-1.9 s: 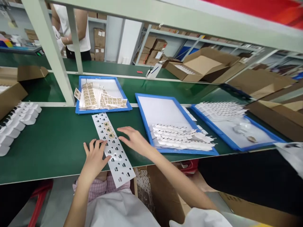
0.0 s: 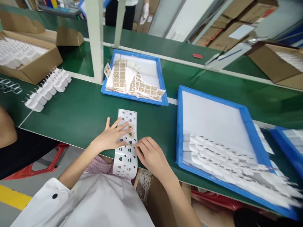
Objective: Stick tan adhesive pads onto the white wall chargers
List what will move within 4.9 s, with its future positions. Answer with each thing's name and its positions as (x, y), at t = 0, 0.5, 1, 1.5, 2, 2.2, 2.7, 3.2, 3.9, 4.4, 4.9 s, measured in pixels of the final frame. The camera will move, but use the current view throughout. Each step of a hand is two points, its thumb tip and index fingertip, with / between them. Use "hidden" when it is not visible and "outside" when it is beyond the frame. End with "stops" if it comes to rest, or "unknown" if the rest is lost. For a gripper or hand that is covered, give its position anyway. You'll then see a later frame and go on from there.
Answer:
white backing sheet: (126, 144) (126, 138) stops
tan adhesive pad: (133, 142) (118, 156) (117, 152) (153, 168) (145, 170) (140, 170) (133, 169) (134, 166) (133, 164) (132, 163) (133, 162)
white wall charger: (35, 105) (35, 105) (34, 115) (129, 160) (135, 168) (136, 169) (136, 168) (138, 167) stops
left hand: (126, 142)/(133, 130) (100, 119)/(99, 110) (40, 113)/(34, 107) (137, 174)/(138, 154) (138, 185)/(145, 161) (138, 194)/(146, 161) (142, 194)/(147, 161) (145, 190)/(147, 159) (145, 187)/(147, 160) (144, 186)/(146, 159) (144, 183)/(147, 160)
right hand: (138, 146)/(135, 150) (127, 150)/(129, 155) (126, 147)/(127, 151) (159, 163)/(154, 176) (160, 173)/(155, 183) (156, 175)/(154, 188) (152, 174)/(149, 190) (151, 174)/(149, 191) (150, 172)/(148, 188) (148, 170)/(148, 187) (147, 169)/(148, 185)

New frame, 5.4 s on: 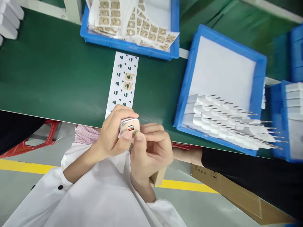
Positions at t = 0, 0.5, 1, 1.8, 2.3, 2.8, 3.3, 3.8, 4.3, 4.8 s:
white backing sheet: (121, 91) (121, 91) (121, 91) (121, 91) (121, 91) (121, 91) (121, 91) (121, 91) (121, 91) (121, 107)
tan adhesive pad: (130, 127) (127, 117) (133, 115) (124, 119) (134, 127) hidden hidden hidden hidden hidden
white wall charger: (129, 127) (127, 118) (133, 115) (124, 119) (134, 127) (260, 57) (203, 85) hidden hidden hidden
left hand: (133, 132)/(140, 118) (121, 111)/(132, 111) (119, 112)/(134, 109) (131, 113)/(135, 110) (128, 111)/(140, 118) (116, 101)/(122, 96) (111, 107)/(115, 99) (112, 101)/(115, 89) (118, 86)/(128, 73) (121, 86)/(126, 80)
right hand: (138, 131)/(140, 142) (132, 119)/(134, 114) (134, 111)/(137, 111) (148, 107)/(134, 116) (154, 129)/(136, 111) (231, 65)/(252, 50) (202, 79)/(206, 80) (184, 67)/(178, 65) (127, 86)/(126, 80) (131, 79)/(129, 82)

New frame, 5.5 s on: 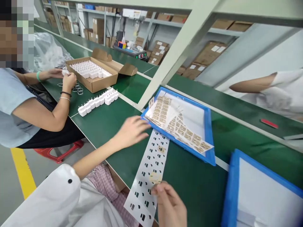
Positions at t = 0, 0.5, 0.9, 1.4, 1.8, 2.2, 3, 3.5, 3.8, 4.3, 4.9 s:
tan adhesive pad: (155, 178) (157, 182) (197, 215) outside outside outside outside (183, 226) (173, 226) (166, 226) (167, 223)
white wall charger: (82, 112) (82, 112) (155, 183) (155, 202) (155, 207) (156, 210) (165, 214) (160, 208) (159, 215) (160, 218) (162, 217)
left hand: (142, 135)/(146, 127) (87, 114)/(81, 104) (155, 196)/(151, 170) (158, 213)/(172, 204) outside/(170, 208) outside/(164, 205) outside/(183, 213) outside/(175, 207) outside/(175, 219) outside/(177, 222) outside/(176, 222)
right hand: (161, 181)/(160, 190) (160, 185)/(156, 191) (204, 218)/(186, 226) outside outside outside outside outside outside outside outside

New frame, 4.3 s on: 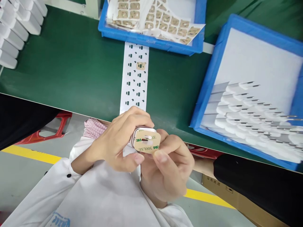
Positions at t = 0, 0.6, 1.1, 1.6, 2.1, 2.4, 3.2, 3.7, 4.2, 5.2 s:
tan adhesive pad: (147, 141) (147, 139) (147, 137) (147, 136) (145, 135) (145, 134) (145, 116) (147, 112) (142, 109) hidden
white wall charger: (141, 137) (142, 135) (143, 133) (143, 133) (143, 132) (143, 133) (145, 115) (147, 112) (142, 110) outside
left hand: (152, 164)/(158, 132) (152, 156)/(157, 132) (157, 160)/(156, 130) (152, 152)/(157, 130) (154, 149)/(155, 131) (152, 146)/(154, 130) (129, 117)/(145, 110) (134, 120)/(144, 107) (150, 108)/(144, 105) (129, 98)/(134, 89)
right hand: (157, 148)/(157, 162) (155, 145)/(154, 158) (155, 143)/(154, 154) (154, 141)/(154, 152) (153, 139)/(154, 152) (152, 139)/(154, 152) (153, 111)/(143, 112) (166, 95)/(150, 110) (166, 96)/(149, 111) outside

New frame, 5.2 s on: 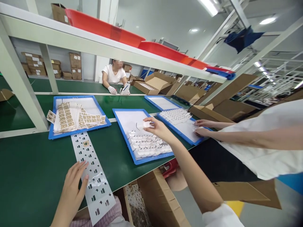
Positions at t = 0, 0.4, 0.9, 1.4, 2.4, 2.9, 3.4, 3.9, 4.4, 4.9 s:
white backing sheet: (92, 175) (92, 175) (92, 175) (92, 175) (98, 174) (98, 175) (96, 176) (95, 177) (97, 173) (98, 174)
tan adhesive pad: (86, 144) (86, 144) (86, 144) (86, 144) hidden hidden hidden (88, 144) (87, 144) (94, 142)
white wall charger: (144, 125) (137, 133) (134, 133) hidden hidden hidden hidden hidden hidden hidden
left hand: (88, 174)/(90, 164) (87, 178)/(88, 169) (86, 177)/(88, 169) (83, 159)/(84, 152) (85, 147)/(84, 143) stops
right hand: (142, 129)/(143, 123) (136, 131)/(136, 130) (133, 131)/(135, 133) (102, 143)/(99, 141) (87, 142)/(85, 142) (86, 143)/(85, 143) (84, 144)/(85, 142) (88, 144)/(88, 141) (88, 146)/(87, 143) (88, 143)/(88, 143)

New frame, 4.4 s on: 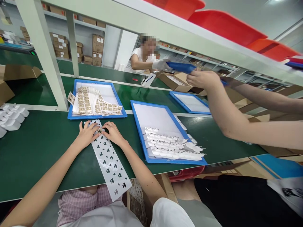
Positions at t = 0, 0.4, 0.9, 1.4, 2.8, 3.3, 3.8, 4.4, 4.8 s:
white backing sheet: (108, 159) (107, 160) (105, 159) (105, 153) hidden hidden hidden hidden hidden
tan adhesive pad: (100, 130) (108, 129) (120, 127) (138, 125) hidden hidden hidden (130, 185) (137, 173)
white wall charger: hidden hidden hidden hidden hidden outside outside (110, 182) (108, 171)
left hand: (98, 133)/(100, 128) (98, 133)/(100, 127) (99, 136)/(100, 126) (97, 131)/(97, 126) (153, 218)/(149, 208) outside outside (121, 196)/(117, 171) (116, 178)/(111, 163)
right hand: (102, 131)/(101, 128) (101, 128)/(102, 129) (105, 129)/(104, 131) (140, 127)/(138, 131) unknown

